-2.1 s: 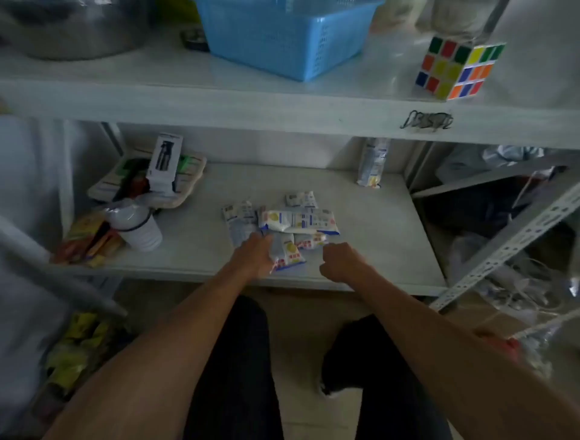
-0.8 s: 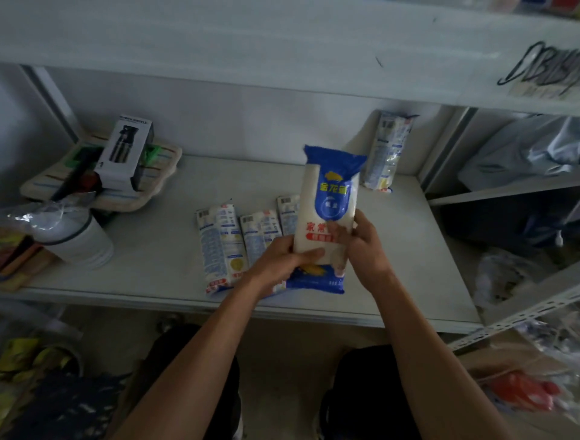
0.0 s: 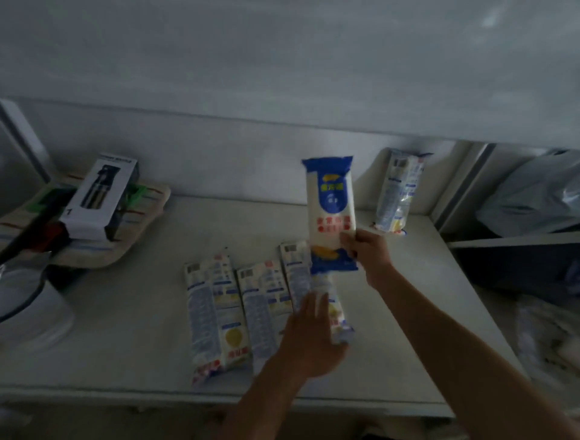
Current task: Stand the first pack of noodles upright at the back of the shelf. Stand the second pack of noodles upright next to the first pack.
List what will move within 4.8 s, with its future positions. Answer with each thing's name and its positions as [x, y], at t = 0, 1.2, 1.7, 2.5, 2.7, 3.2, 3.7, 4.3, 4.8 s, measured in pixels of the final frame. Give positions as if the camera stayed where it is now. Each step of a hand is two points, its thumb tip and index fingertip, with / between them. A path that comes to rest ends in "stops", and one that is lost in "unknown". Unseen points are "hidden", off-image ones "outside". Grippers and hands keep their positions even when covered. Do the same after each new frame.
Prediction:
blue and white noodle pack: [331, 214] [342, 186] stops
blue and white noodle pack: [313, 289] [313, 289] [309, 283] [291, 258] [289, 274] [258, 235] [282, 193] [280, 183] [285, 183]
blue and white noodle pack: [268, 313] [268, 313] [268, 313] [268, 313] [268, 313] [268, 313] [268, 313] [268, 313] [262, 323]
left hand: [348, 340]/[329, 289] [332, 349]/[339, 305] [318, 306]/[317, 299] [270, 280]/[277, 247] [295, 279]/[289, 270] [251, 243]/[240, 235] [275, 311]/[286, 298] [276, 310]/[286, 299] [272, 314]/[255, 286]
right hand: [341, 239]/[348, 247] [329, 246]/[325, 230] [346, 276]/[327, 254] [319, 258]/[315, 260] [315, 263]/[311, 267] [272, 283]/[283, 281] [282, 223]/[289, 223] [275, 233]/[270, 207] [281, 278]/[283, 258]

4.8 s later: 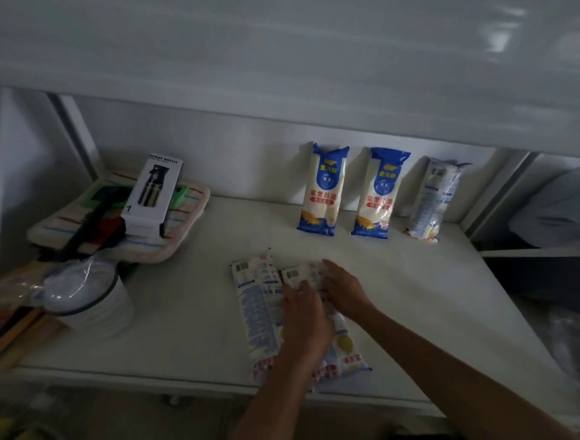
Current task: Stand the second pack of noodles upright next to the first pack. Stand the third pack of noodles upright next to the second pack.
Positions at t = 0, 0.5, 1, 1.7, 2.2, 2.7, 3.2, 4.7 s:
blue and white noodle pack: [322, 322] [330, 318] [370, 268] [319, 245] [289, 205] [272, 192] [259, 187] [261, 182]
left hand: [323, 314]/[304, 286] [320, 307]/[311, 302] [323, 266]/[326, 263] [313, 257]/[307, 254] [277, 279]/[268, 252] [276, 291]/[273, 256] [274, 295]/[269, 258] [276, 292]/[268, 263]
right hand: [325, 280]/[325, 260] [344, 319]/[333, 287] [349, 286]/[353, 270] [319, 286]/[318, 277] [288, 243]/[293, 237] [276, 222]/[283, 218] [277, 219]/[278, 217] [249, 239]/[251, 225]

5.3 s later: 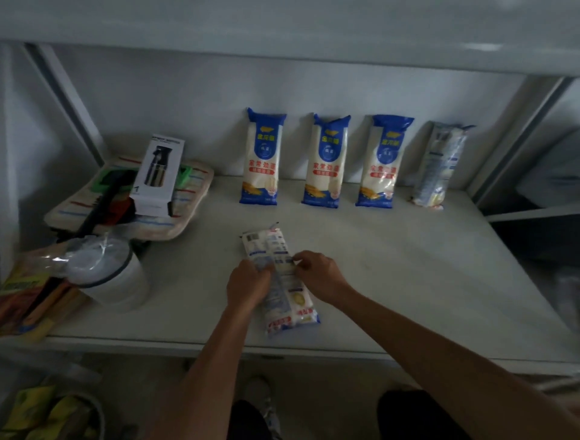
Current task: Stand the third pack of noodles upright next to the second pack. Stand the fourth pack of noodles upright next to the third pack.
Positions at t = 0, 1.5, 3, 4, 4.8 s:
blue and white noodle pack: [279, 279] [425, 284] [427, 290] [432, 285] [427, 285]
blue and white noodle pack: [440, 165] [444, 163] [430, 211] [437, 185] [446, 171]
left hand: [271, 261]/[254, 269] [439, 292]/[413, 256] [416, 226]/[408, 217] [440, 281]/[434, 250] [445, 296]/[435, 260]
right hand: [299, 267]/[295, 261] [417, 188]/[428, 191] [424, 231]/[417, 241] [431, 219]/[430, 210] [417, 214]/[417, 216]

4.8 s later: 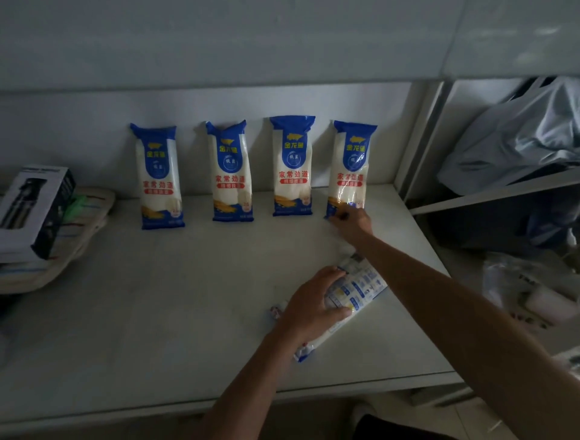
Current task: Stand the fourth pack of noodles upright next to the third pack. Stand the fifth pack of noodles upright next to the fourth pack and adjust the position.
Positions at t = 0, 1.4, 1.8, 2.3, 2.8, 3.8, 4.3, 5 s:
blue and white noodle pack: [333, 301] [323, 262] [308, 251] [309, 262] [334, 238] [395, 169] [399, 165] [399, 163]
left hand: [350, 312]/[342, 271] [334, 250]/[318, 252] [308, 245]/[305, 243] [314, 278]/[316, 243] [333, 236]/[325, 234] [372, 315]/[363, 265] stops
right hand: [333, 218]/[336, 220] [324, 260]/[336, 254] [329, 268]/[329, 264] [348, 244]/[350, 229] [334, 282]/[335, 281] [386, 216]/[383, 200] [367, 224]/[374, 198] [346, 193]/[360, 173]

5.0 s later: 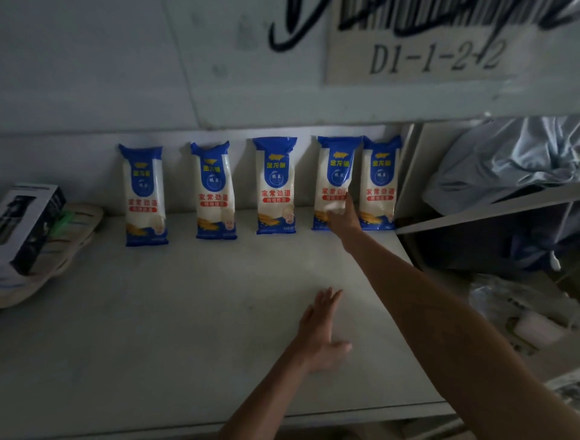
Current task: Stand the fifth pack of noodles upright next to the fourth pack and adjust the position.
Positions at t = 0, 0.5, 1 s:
right hand: [328, 212]/[344, 192] [322, 208]/[325, 186] [328, 213]/[319, 200]

